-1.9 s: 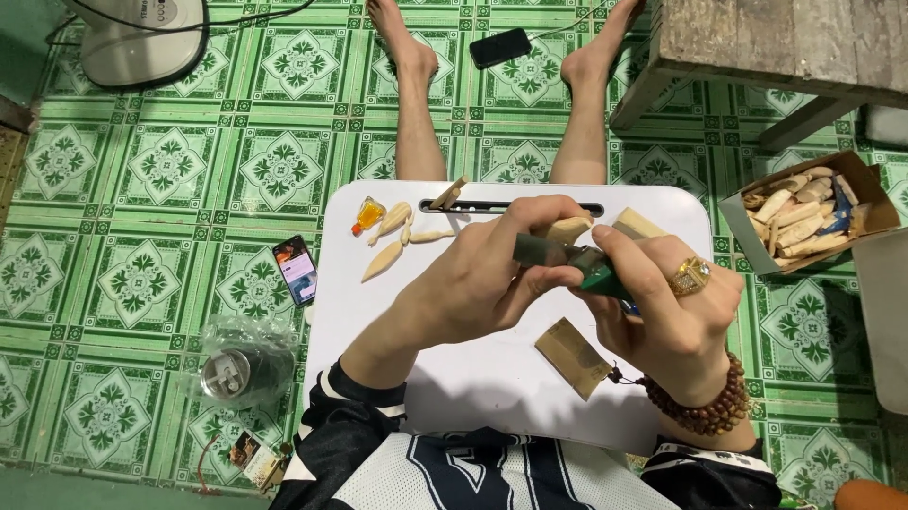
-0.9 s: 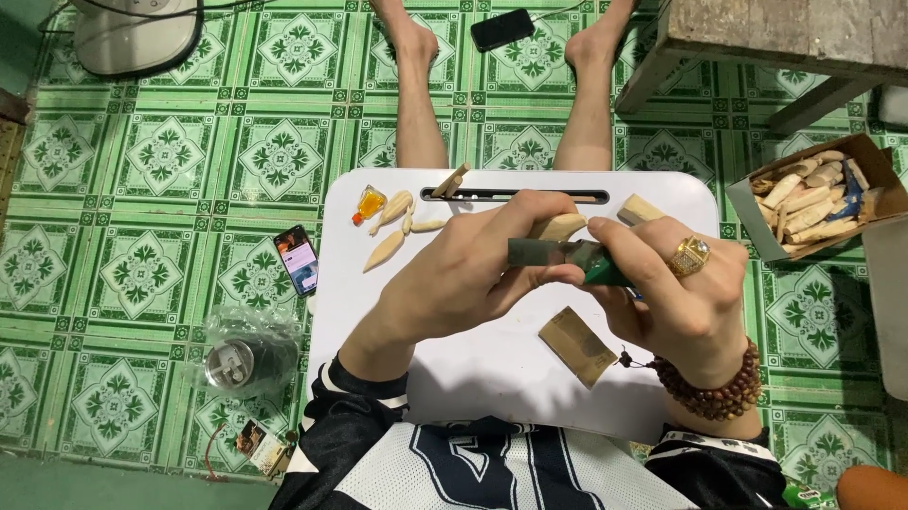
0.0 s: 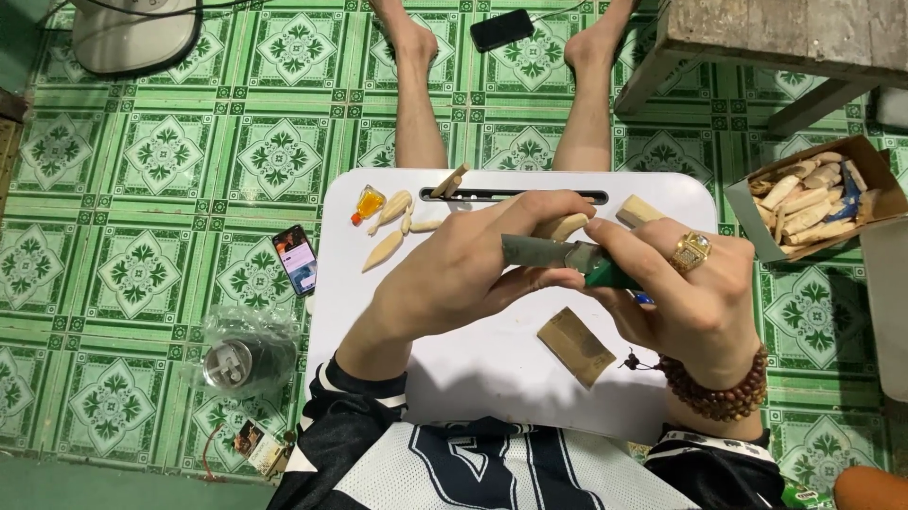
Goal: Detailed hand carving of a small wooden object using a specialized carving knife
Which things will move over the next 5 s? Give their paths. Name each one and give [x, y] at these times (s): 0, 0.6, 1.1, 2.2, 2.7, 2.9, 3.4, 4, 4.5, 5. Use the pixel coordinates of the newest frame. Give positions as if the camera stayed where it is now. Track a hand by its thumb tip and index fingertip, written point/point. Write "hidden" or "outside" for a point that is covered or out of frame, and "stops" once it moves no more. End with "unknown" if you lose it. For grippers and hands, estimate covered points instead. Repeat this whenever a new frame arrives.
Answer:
green-handled carving knife: [592, 262] [592, 260] [594, 251] [653, 251] [631, 255] [615, 262] [601, 270] [606, 260] [649, 260] [655, 248]
small tapered wooden carving: [562, 228] [568, 228] [570, 224] [547, 230] [539, 218] [553, 211] [564, 229] [574, 223] [559, 229] [556, 225]
left hand: [573, 279]/[583, 211] [576, 278]/[583, 213] [576, 268]/[572, 213] [564, 265]/[591, 183] [552, 247]/[579, 156] [559, 267]/[575, 156] [567, 277]/[579, 211] [574, 268]/[581, 204] [550, 252]/[602, 186] [552, 265]/[581, 164]
right hand: [593, 290]/[596, 221] [586, 283]/[600, 218] [592, 279]/[606, 210] [640, 278]/[653, 216] [618, 283]/[631, 217] [605, 284]/[620, 220] [600, 294]/[611, 227] [605, 285]/[615, 220] [642, 284]/[651, 220] [638, 270]/[654, 209]

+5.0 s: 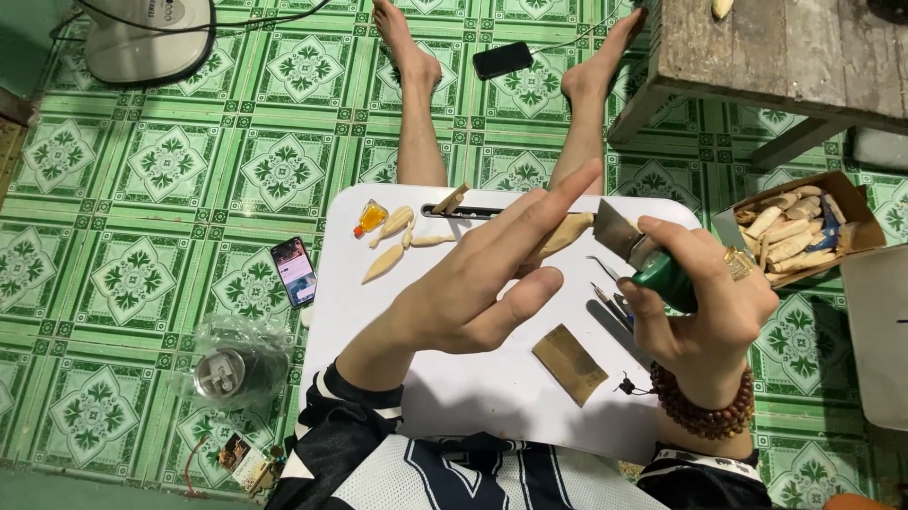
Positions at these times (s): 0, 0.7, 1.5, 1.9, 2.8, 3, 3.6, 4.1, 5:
green-handled carving knife: [650, 261] [596, 273] [599, 268] [596, 271] [634, 267] [678, 261] [650, 256] [673, 248] [622, 269]
small tapered wooden carving: [560, 234] [566, 226] [570, 228] [568, 226] [567, 237] [553, 227] [562, 225] [559, 227] [594, 229]
left hand: [556, 271]/[585, 179] [565, 282]/[584, 191] [573, 276]/[583, 205] [577, 280]/[580, 194] [584, 280]/[589, 197] [562, 255]/[580, 173] [557, 251]/[583, 174] [563, 249]/[591, 195] [571, 250]/[602, 216]
right hand: [634, 281]/[649, 225] [593, 297]/[605, 236] [600, 297]/[609, 231] [595, 297]/[603, 233] [633, 291]/[639, 229] [669, 275]/[679, 225] [633, 278]/[650, 222] [655, 271]/[674, 212] [604, 291]/[633, 234]

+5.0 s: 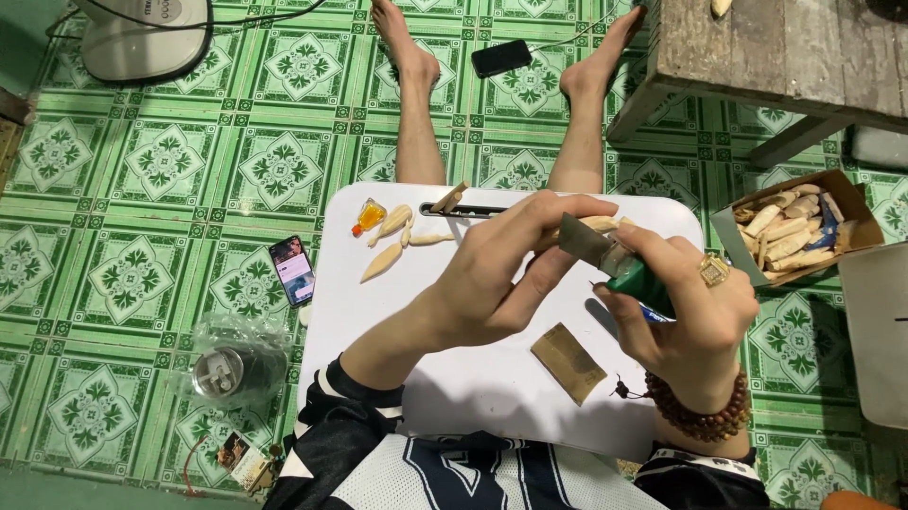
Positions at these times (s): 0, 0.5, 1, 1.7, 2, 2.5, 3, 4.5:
green-handled carving knife: [621, 266] [605, 271] [605, 259] [601, 261] [606, 254] [597, 268] [602, 263] [574, 312]
small tapered wooden carving: [593, 225] [594, 224] [595, 225] [594, 222] [597, 221] [592, 218] [596, 227] [548, 272]
left hand: [570, 247]/[601, 212] [579, 277]/[607, 200] [581, 259]/[598, 209] [578, 266]/[603, 197] [581, 260]/[593, 207] [579, 273]/[601, 193] [583, 267]/[602, 204] [564, 324]/[568, 236]
right hand: [603, 288]/[632, 231] [602, 295]/[617, 236] [609, 283]/[623, 228] [595, 285]/[613, 228] [603, 278]/[621, 223] [590, 284]/[606, 232] [593, 286]/[615, 228] [560, 344]/[559, 281]

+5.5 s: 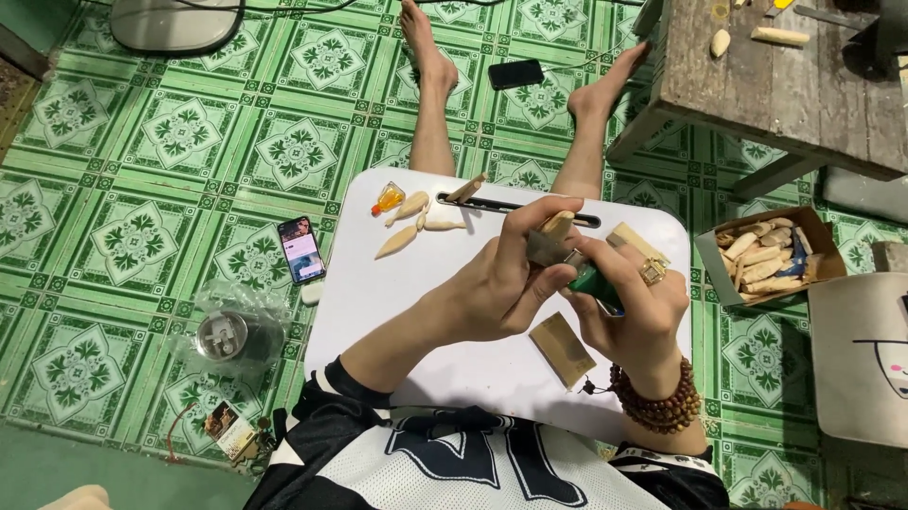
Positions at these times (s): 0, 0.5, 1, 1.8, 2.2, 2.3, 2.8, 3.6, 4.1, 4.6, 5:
green-handled carving knife: [580, 269] [581, 261] [595, 248] [581, 252] [582, 259] [585, 261] [581, 258] [588, 246] [586, 254] stops
small tapered wooden carving: [556, 227] [552, 215] [551, 201] [561, 199] [569, 211] [576, 216] stops
left hand: [571, 269]/[577, 195] [563, 261]/[566, 185] [557, 240]/[571, 158] [561, 245]/[579, 172] [567, 259]/[578, 187] [569, 263]/[583, 193] [568, 260]/[590, 200] [571, 249]/[578, 207] [575, 260]/[586, 197] [571, 253]/[586, 201] [571, 264]/[580, 203]
right hand: [560, 286]/[572, 236] [566, 285]/[574, 233] [577, 270]/[590, 225] [579, 265]/[589, 226] [579, 274]/[586, 230] [583, 277]/[590, 232] [580, 273]/[586, 230] [586, 265]/[600, 219] [583, 269]/[595, 228] [592, 264]/[602, 226] [584, 269]/[591, 231]

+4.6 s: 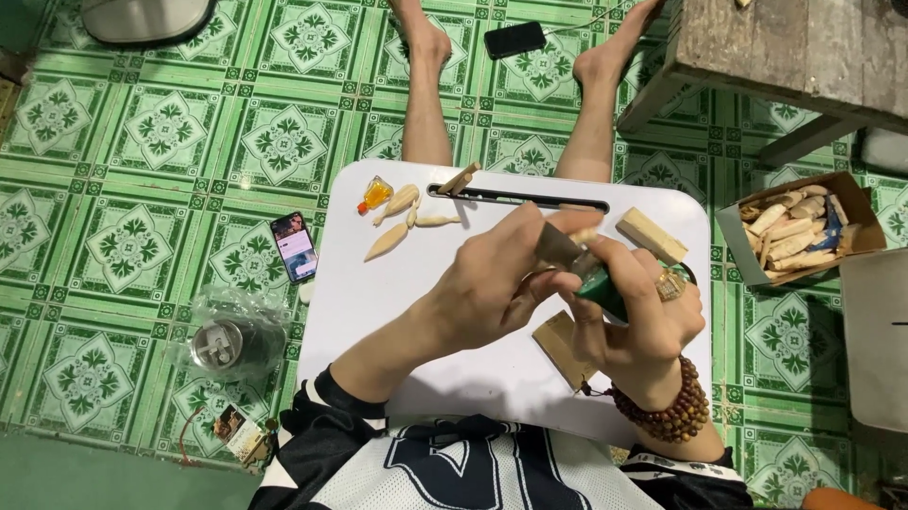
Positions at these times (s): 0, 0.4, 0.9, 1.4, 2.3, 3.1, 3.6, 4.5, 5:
green-handled carving knife: [590, 271] [582, 278] [585, 264] [582, 275] [609, 277] [677, 252] [636, 256] [661, 253] [666, 256]
small tapered wooden carving: [580, 237] [574, 238] [572, 229] [571, 237] [547, 229] [544, 227] [583, 253] [589, 254] [565, 253]
left hand: [563, 282]/[581, 217] [564, 294]/[574, 220] [569, 273]/[579, 215] [566, 287]/[579, 217] [553, 270]/[587, 197] [540, 244]/[557, 188] [569, 279]/[569, 262] [600, 279]/[604, 209] [574, 276]/[600, 235]
right hand: [591, 287]/[603, 240] [581, 297]/[590, 247] [577, 281]/[598, 233] [577, 296]/[595, 242] [592, 296]/[609, 238] [639, 259]/[668, 211] [573, 275]/[574, 250] [596, 262]/[587, 258] [622, 282]/[639, 219]

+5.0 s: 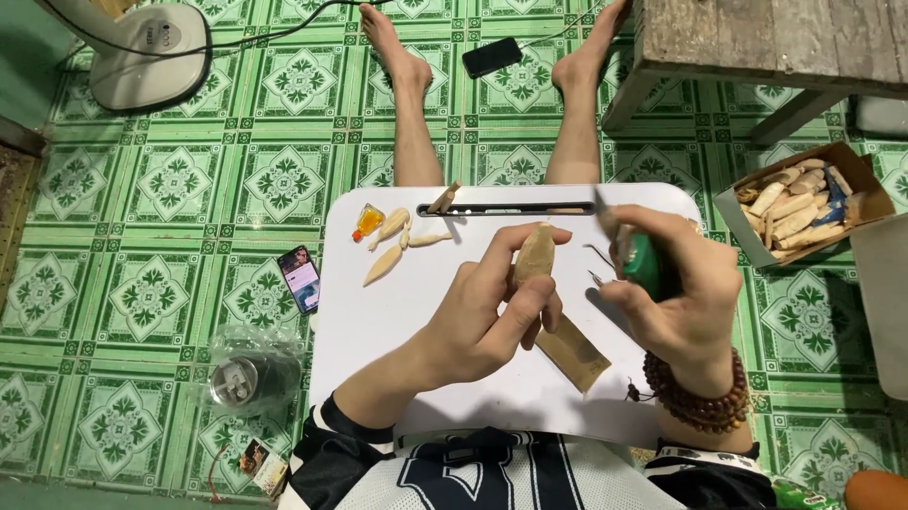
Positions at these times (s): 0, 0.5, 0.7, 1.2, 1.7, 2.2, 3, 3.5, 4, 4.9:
green-handled carving knife: [631, 251] [581, 283] [577, 277] [572, 280] [574, 268] [566, 281] [570, 263] [658, 242] [650, 229] [558, 274]
small tapered wooden carving: [533, 259] [529, 258] [523, 254] [522, 258] [538, 234] [543, 242] [537, 221] [522, 234] [505, 220] [511, 233]
left hand: [544, 280]/[565, 238] [528, 294]/[545, 263] [551, 304]/[537, 272] [554, 303]/[529, 273] [530, 277]/[547, 218] [534, 293]/[545, 221] [512, 253]/[531, 202] [499, 242]/[554, 205] [496, 238]/[532, 174] [523, 275]/[539, 210]
right hand: [591, 281]/[603, 218] [566, 309]/[588, 242] [577, 304]/[588, 236] [575, 306]/[581, 233] [559, 294]/[584, 230] [559, 308]/[580, 241] [553, 286]/[588, 226] [627, 267]/[653, 213] [618, 254]/[647, 203] [543, 301]/[558, 240]

